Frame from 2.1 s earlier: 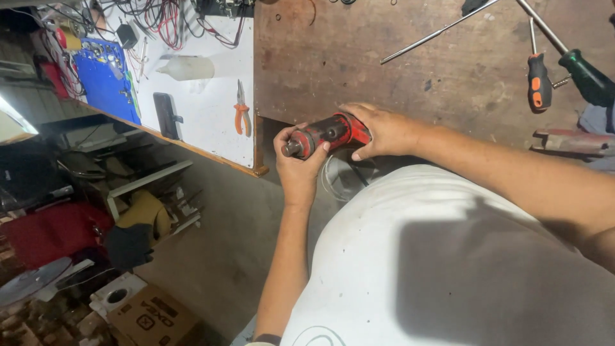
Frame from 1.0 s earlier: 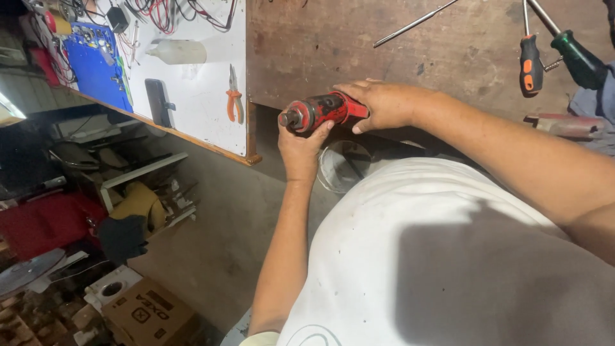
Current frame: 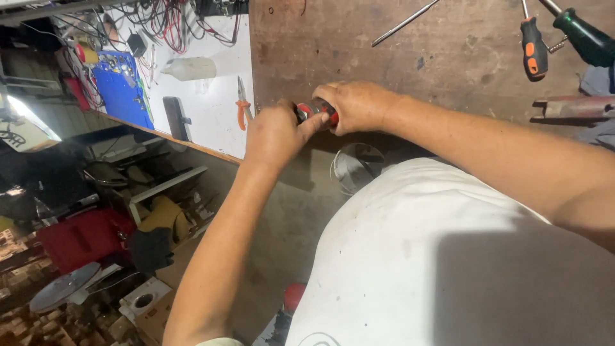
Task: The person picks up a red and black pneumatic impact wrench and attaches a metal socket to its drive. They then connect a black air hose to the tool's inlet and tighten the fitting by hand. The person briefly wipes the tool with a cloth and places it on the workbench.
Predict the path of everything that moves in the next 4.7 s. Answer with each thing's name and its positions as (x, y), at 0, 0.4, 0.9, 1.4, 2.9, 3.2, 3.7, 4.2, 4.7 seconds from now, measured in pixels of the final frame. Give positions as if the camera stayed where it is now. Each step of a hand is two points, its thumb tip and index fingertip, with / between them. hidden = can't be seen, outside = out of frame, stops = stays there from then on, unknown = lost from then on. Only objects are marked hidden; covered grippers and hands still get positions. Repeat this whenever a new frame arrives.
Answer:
red and black cylindrical tool with metal shaft: (320, 112) (322, 114) (324, 117) (329, 118) (326, 117) (325, 116) (327, 116) (322, 116) (345, 115)
left hand: (330, 122)/(292, 120) (313, 142)/(299, 108) (324, 105)/(291, 135) (312, 127)/(312, 109) (310, 122)/(311, 111) (326, 128)/(295, 125) (329, 133)/(301, 123) (332, 114)/(315, 103) (369, 111)/(351, 101)
right hand: (334, 132)/(320, 103) (333, 132)/(317, 99) (336, 132)/(316, 100) (336, 133)/(317, 102) (333, 132)/(312, 99) (337, 135)/(315, 101) (337, 136)/(318, 102) (343, 126)/(328, 103) (322, 153)/(304, 112)

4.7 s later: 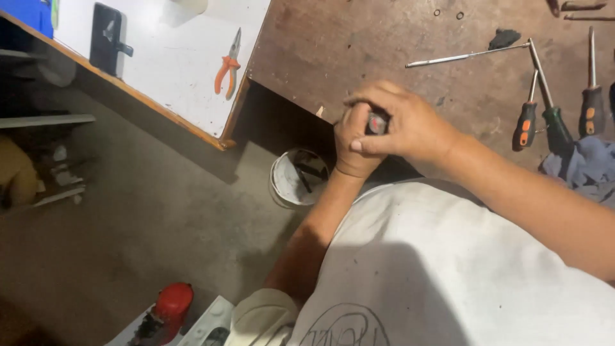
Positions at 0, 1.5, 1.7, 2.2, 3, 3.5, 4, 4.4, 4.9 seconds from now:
red and black cylindrical tool with metal shaft: (377, 123) (405, 122) (412, 116) (408, 115) (410, 116) (404, 117) (402, 120) (399, 125) (398, 97)
left hand: (387, 128)/(374, 111) (430, 132)/(401, 91) (430, 127)/(406, 94) (430, 127)/(405, 93) (426, 123)/(402, 96) (428, 126)/(405, 99) (424, 124)/(399, 98) (428, 128)/(400, 91) (414, 129)/(407, 122)
right hand: (354, 154)/(349, 103) (417, 138)/(385, 108) (410, 137)/(402, 97) (399, 141)/(408, 91) (412, 140)/(408, 88) (394, 144)/(389, 98) (383, 152)/(373, 105) (384, 152)/(372, 108) (400, 68)/(389, 63)

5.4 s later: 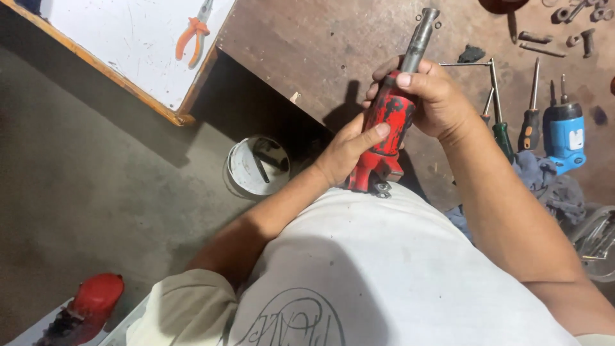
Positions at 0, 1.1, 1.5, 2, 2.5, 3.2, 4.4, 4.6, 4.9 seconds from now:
red and black cylindrical tool with metal shaft: (391, 117) (443, 125) (446, 132) (442, 113) (456, 110) (474, 108) (550, 185) (537, 214) (529, 226)
left hand: (385, 127)/(395, 120) (415, 169)/(418, 133) (420, 171)/(425, 141) (437, 149)/(415, 120) (451, 144)/(430, 118) (468, 142)/(440, 110) (499, 196)/(510, 160) (468, 198)/(488, 177) (472, 210)/(482, 204)
right hand: (396, 84)/(379, 79) (497, 110)/(452, 82) (501, 117)/(464, 59) (473, 61)/(477, 57) (490, 69)/(501, 59) (507, 64)/(517, 65) outside outside outside

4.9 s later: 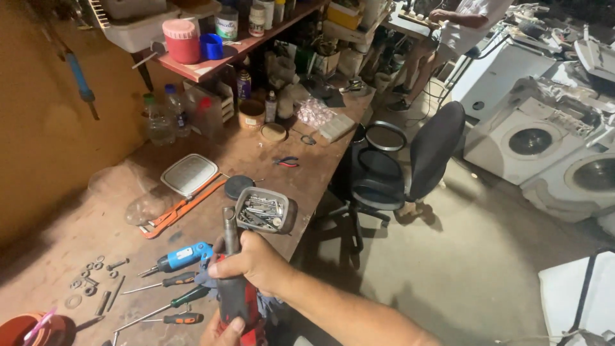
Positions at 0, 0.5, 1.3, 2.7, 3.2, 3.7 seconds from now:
left hand: (242, 318)/(246, 297) (238, 319)/(251, 310) (249, 313)/(252, 286) unknown
right hand: (213, 271)/(215, 256) (225, 271)/(210, 252) (237, 271)/(220, 254) (284, 314)/(285, 310) (323, 331)/(324, 327) (320, 336)/(320, 331)

